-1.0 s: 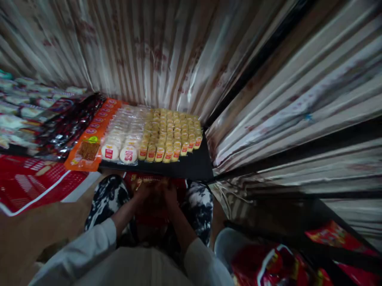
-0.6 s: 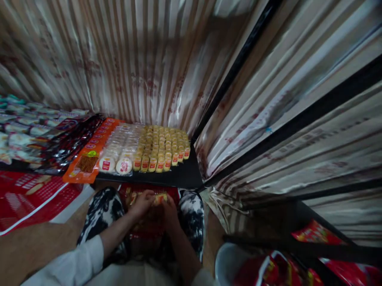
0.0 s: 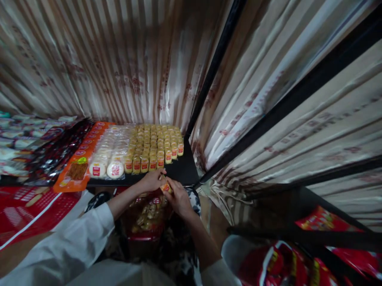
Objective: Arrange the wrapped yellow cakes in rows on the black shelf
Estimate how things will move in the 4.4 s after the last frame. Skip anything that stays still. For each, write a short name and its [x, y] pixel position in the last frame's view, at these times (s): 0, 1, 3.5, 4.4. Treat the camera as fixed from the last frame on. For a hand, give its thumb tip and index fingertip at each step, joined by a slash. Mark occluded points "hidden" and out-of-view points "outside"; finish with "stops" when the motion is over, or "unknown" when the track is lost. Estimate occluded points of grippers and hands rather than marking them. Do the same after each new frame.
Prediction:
wrapped yellow cake: [166, 188] [169, 159] stops
left hand: [165, 179]/[166, 175] [164, 176]/[168, 171] [157, 210]/[160, 203] unknown
right hand: [166, 191]/[165, 177] [168, 164]/[174, 157] [160, 201]/[156, 192] [172, 185]/[176, 179]

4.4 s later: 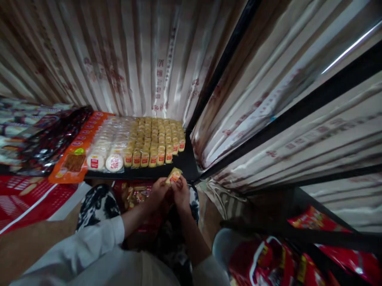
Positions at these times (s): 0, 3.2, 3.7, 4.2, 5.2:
wrapped yellow cake: [174, 176] [176, 152] stops
wrapped yellow cake: hidden hidden [152, 191] [160, 185] [185, 149]

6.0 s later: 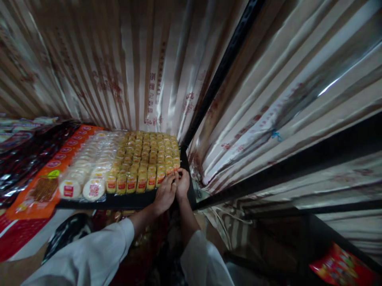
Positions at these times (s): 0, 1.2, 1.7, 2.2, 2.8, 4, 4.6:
wrapped yellow cake: hidden hidden hidden [130, 227] [148, 224] [177, 174] [176, 174]

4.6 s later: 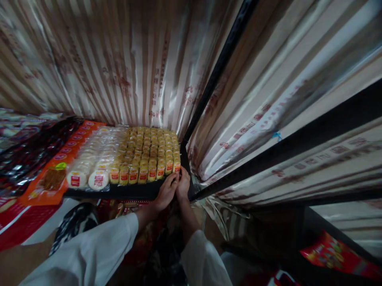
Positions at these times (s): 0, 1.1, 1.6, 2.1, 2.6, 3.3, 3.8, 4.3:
wrapped yellow cake: hidden hidden hidden [137, 219] [152, 211] [171, 174] stops

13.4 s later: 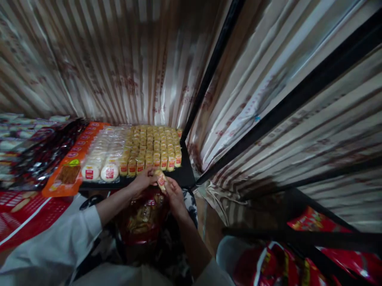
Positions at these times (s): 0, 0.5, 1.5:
wrapped yellow cake: [161, 181] [175, 140] [182, 131]
left hand: [163, 178]/[160, 171] [174, 137]/[174, 132] [182, 135]/[186, 134]
right hand: [165, 182]/[164, 179] [186, 155]/[185, 152] [181, 159]/[183, 156]

